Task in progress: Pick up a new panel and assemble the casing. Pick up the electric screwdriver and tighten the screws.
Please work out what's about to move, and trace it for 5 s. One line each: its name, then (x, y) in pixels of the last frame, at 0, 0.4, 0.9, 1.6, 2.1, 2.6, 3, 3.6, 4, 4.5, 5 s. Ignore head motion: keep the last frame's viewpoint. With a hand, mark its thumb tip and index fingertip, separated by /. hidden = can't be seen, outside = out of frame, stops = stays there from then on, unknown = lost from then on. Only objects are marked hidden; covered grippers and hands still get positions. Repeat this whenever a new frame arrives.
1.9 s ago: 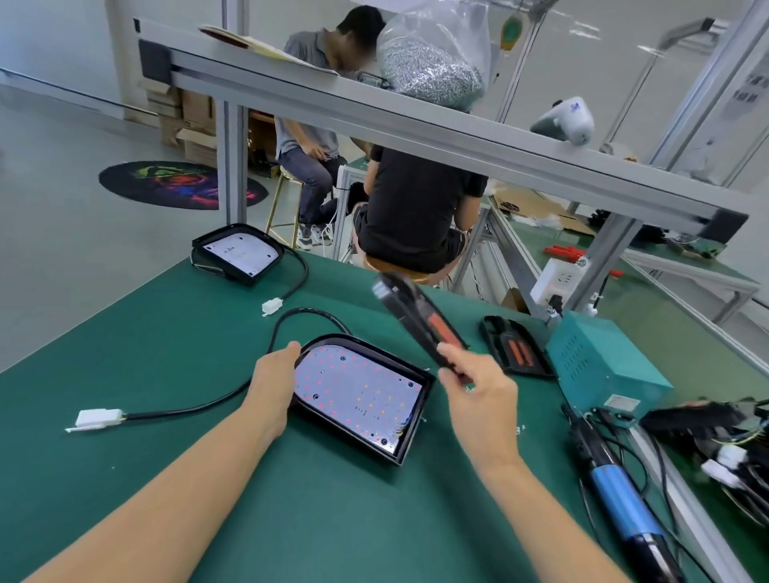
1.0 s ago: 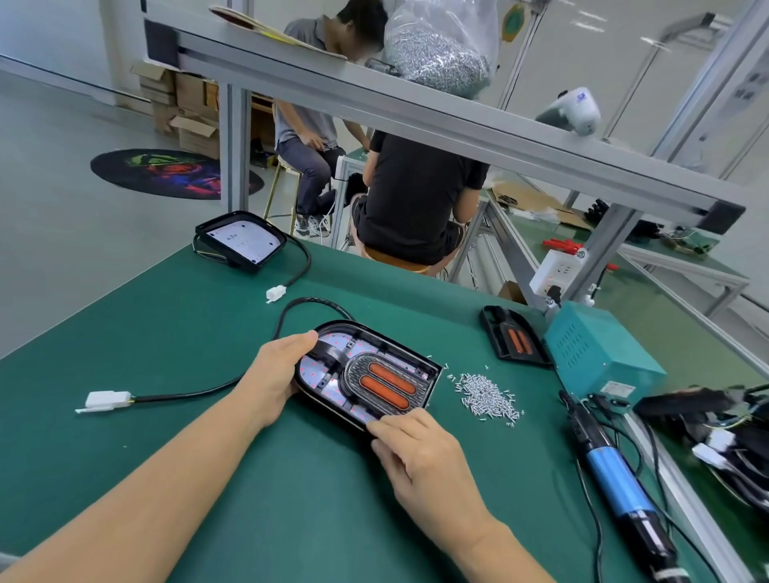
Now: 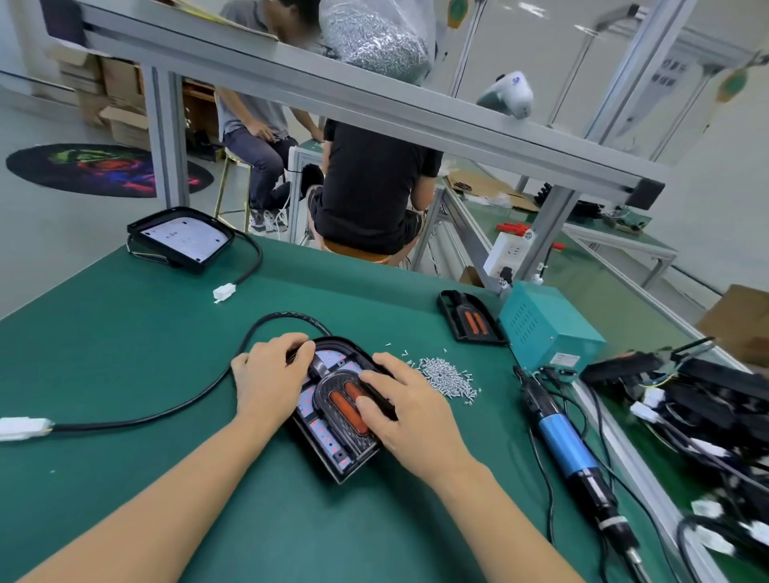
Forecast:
black lamp casing with LED board and cable: (336, 408) (348, 404) (347, 390) stops
black panel with two orange strips: (345, 404) (350, 401) (356, 391) stops
blue and black electric screwdriver: (566, 445) (566, 445) (568, 444) (548, 417) (543, 415) (543, 415) (547, 411) (599, 340) (564, 290) (540, 280) (538, 294)
small silver screw: hidden hidden hidden hidden hidden hidden hidden hidden (388, 351) (374, 345) (373, 343)
left hand: (305, 338)/(313, 344) (286, 343)/(299, 342) (282, 336)/(288, 325) (430, 374)/(446, 383) (432, 375)/(453, 381) (445, 391)/(461, 399) (474, 371)/(484, 370) (392, 354)/(400, 347) (381, 365)/(388, 353) (371, 355)/(381, 349) (372, 353)/(376, 341)
right hand: (357, 396)/(355, 370) (484, 387)/(494, 362) (547, 450)/(564, 436) (521, 417)/(546, 421) (519, 415)/(543, 417) (518, 417)/(543, 414) (526, 418)/(544, 419) (566, 308)/(581, 303) (530, 253)/(557, 257) (510, 244)/(538, 242) (510, 258)/(536, 255)

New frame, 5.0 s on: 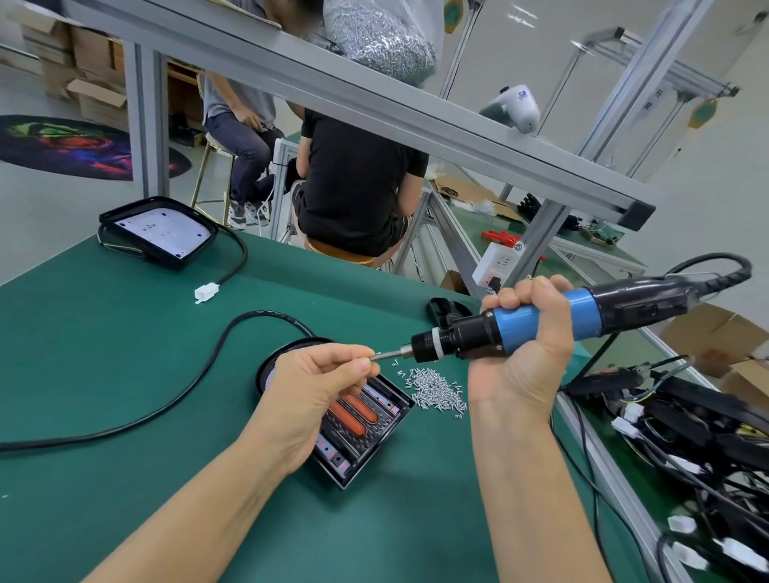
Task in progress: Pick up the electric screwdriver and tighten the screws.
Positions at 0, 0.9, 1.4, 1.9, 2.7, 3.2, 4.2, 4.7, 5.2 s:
blue and black electric screwdriver: (553, 321) (558, 329) (555, 325) (554, 326) (549, 336) (521, 337) (462, 315) (457, 315) (485, 314)
small silver screw: (371, 358) (369, 351) (368, 346) (366, 349) (365, 350) (368, 360) (334, 355) (336, 356) (343, 348)
left hand: (369, 369)/(373, 356) (349, 349)/(356, 338) (362, 357)/(374, 346) (362, 362)/(373, 347) (370, 368)/(368, 320) (340, 391)/(281, 350) (340, 385)/(290, 336) (342, 387)/(291, 336) (325, 366)/(309, 318)
right hand: (520, 278)/(546, 277) (532, 291)/(563, 278) (525, 287)/(556, 274) (521, 287)/(553, 274) (519, 297)/(553, 284) (492, 304)/(527, 292) (429, 290)/(465, 273) (423, 291)/(459, 273) (454, 286)/(487, 273)

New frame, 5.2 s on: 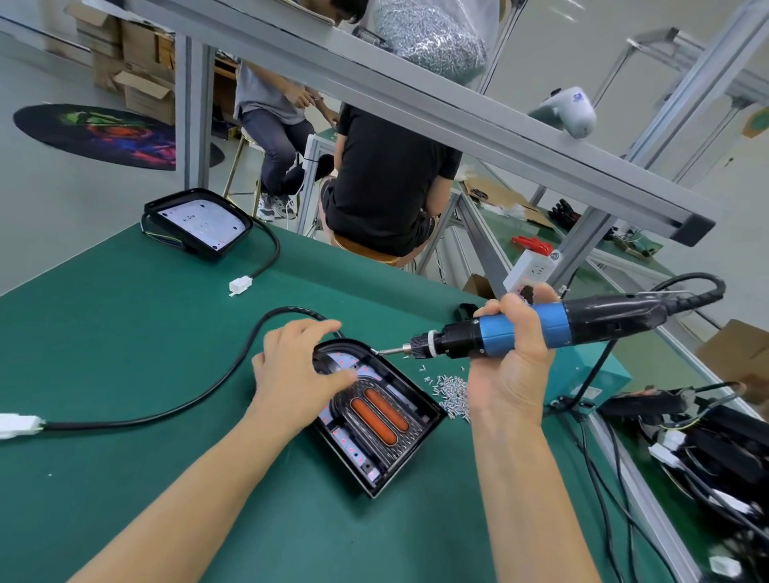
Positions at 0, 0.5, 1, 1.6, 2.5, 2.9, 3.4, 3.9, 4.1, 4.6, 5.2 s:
blue and black electric screwdriver: (529, 328) (550, 329) (553, 333) (555, 334) (537, 337) (493, 325) (487, 315) (480, 308) (471, 304) (471, 303) (470, 311)
small silver screw: (376, 352) (378, 351) (376, 344) (376, 345) (370, 349) (358, 363) (357, 364) (358, 364) (359, 363) (357, 364) hidden
left hand: (356, 368)/(342, 318) (372, 348)/(382, 350) (369, 350)/(381, 344) (370, 351)/(382, 344) (353, 329)/(345, 302) (364, 389)/(307, 319) (371, 393)/(329, 316) (377, 394)/(330, 323) (380, 393)/(332, 322) (378, 394)/(330, 323) (368, 389)/(319, 330)
right hand: (497, 296)/(534, 284) (514, 292)/(555, 280) (521, 293)/(559, 285) (522, 296)/(561, 286) (502, 301)/(541, 291) (458, 297)/(496, 282) (453, 293)/(488, 274) (444, 288)/(478, 267) (432, 286)/(465, 258) (430, 287)/(455, 287) (431, 294)/(465, 280)

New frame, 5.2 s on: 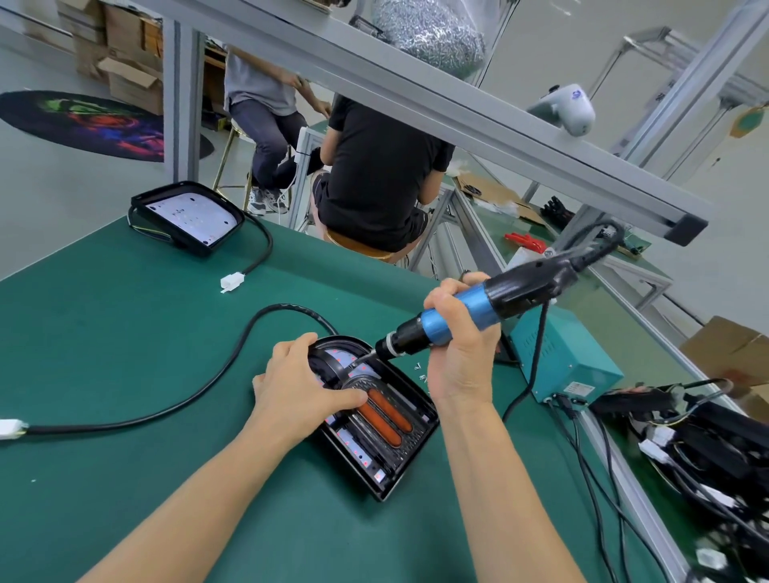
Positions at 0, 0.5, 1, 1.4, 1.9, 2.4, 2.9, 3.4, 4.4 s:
black lamp casing with LED board and cable: (369, 414) (366, 416) (366, 416) (366, 416) (366, 416) (366, 416) (366, 416) (358, 413) (347, 409)
black panel with two orange strips: (376, 411) (374, 415) (374, 415) (374, 415) (374, 415) (374, 415) (374, 415) (376, 418) (375, 427)
blue and black electric screwdriver: (469, 310) (590, 407) (631, 432) (634, 437) (663, 439) (636, 399) (627, 399) (569, 393) (660, 428)
left hand: (365, 388)/(314, 328) (373, 334)/(369, 308) (395, 345)/(399, 344) (392, 343)/(398, 343) (431, 349)/(439, 348) (418, 383)/(434, 381) (416, 389)/(427, 391) (396, 393)/(406, 402) (435, 385)/(439, 390)
right hand: (430, 293)/(464, 279) (572, 363)/(606, 371) (604, 388)/(644, 394) (616, 400)/(648, 401) (636, 390)/(680, 400) (608, 349)/(653, 354) (597, 351)/(639, 352) (536, 359)/(574, 354) (635, 380)/(677, 384)

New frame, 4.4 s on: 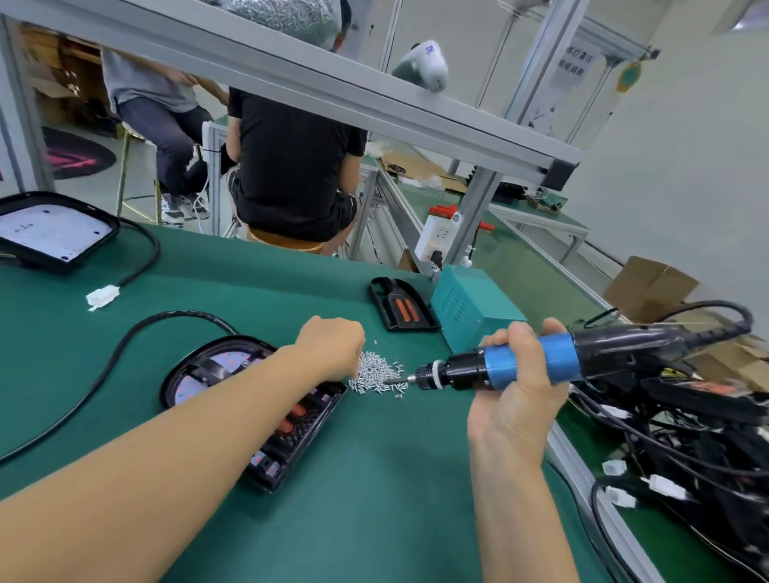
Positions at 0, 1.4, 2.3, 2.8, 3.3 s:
black lamp casing with LED board and cable: (252, 406) (267, 405) (269, 411) stops
black panel with two orange strips: (286, 418) (271, 405) (277, 408) stops
blue and black electric screwdriver: (533, 362) (435, 384) (473, 386) (489, 359) (475, 355)
left hand: (347, 364)/(349, 368) (249, 426)/(249, 428) (269, 401)/(278, 397) (340, 348)/(347, 352) (320, 371)/(327, 374)
right hand: (507, 321)/(545, 318) (397, 355)/(429, 329) (441, 349)/(471, 345) (474, 330)/(499, 319) (454, 328)/(480, 318)

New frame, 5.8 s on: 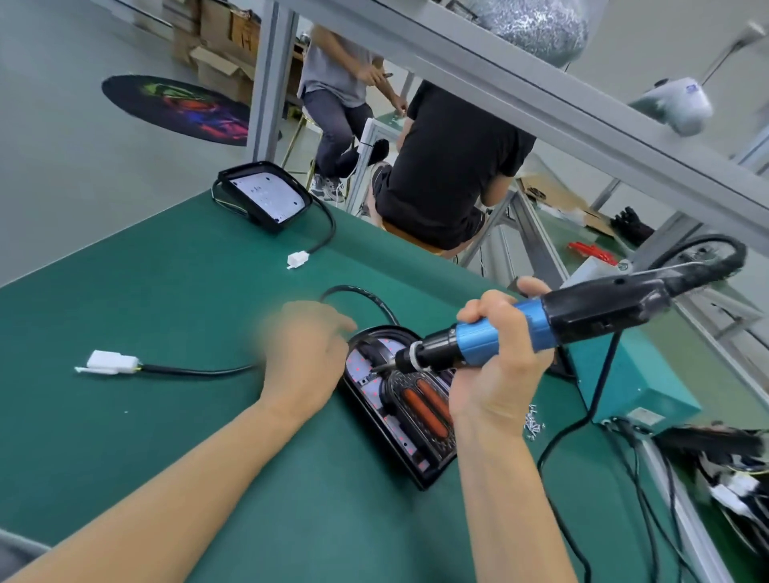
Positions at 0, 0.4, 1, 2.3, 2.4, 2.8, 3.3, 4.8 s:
black lamp casing with LED board and cable: (405, 403) (414, 403) (424, 407) (424, 407) (424, 407) (424, 407) (415, 404) (405, 404)
blue and black electric screwdriver: hidden hidden (618, 355) (714, 416) (711, 416) (714, 392) (545, 337) (475, 315)
left hand: (340, 331)/(355, 328) (410, 376)/(412, 358) (419, 353)/(432, 350) (517, 379)/(527, 378) (508, 379)/(517, 383) (475, 381)/(474, 370) (352, 327)/(361, 304) (346, 341)/(346, 341)

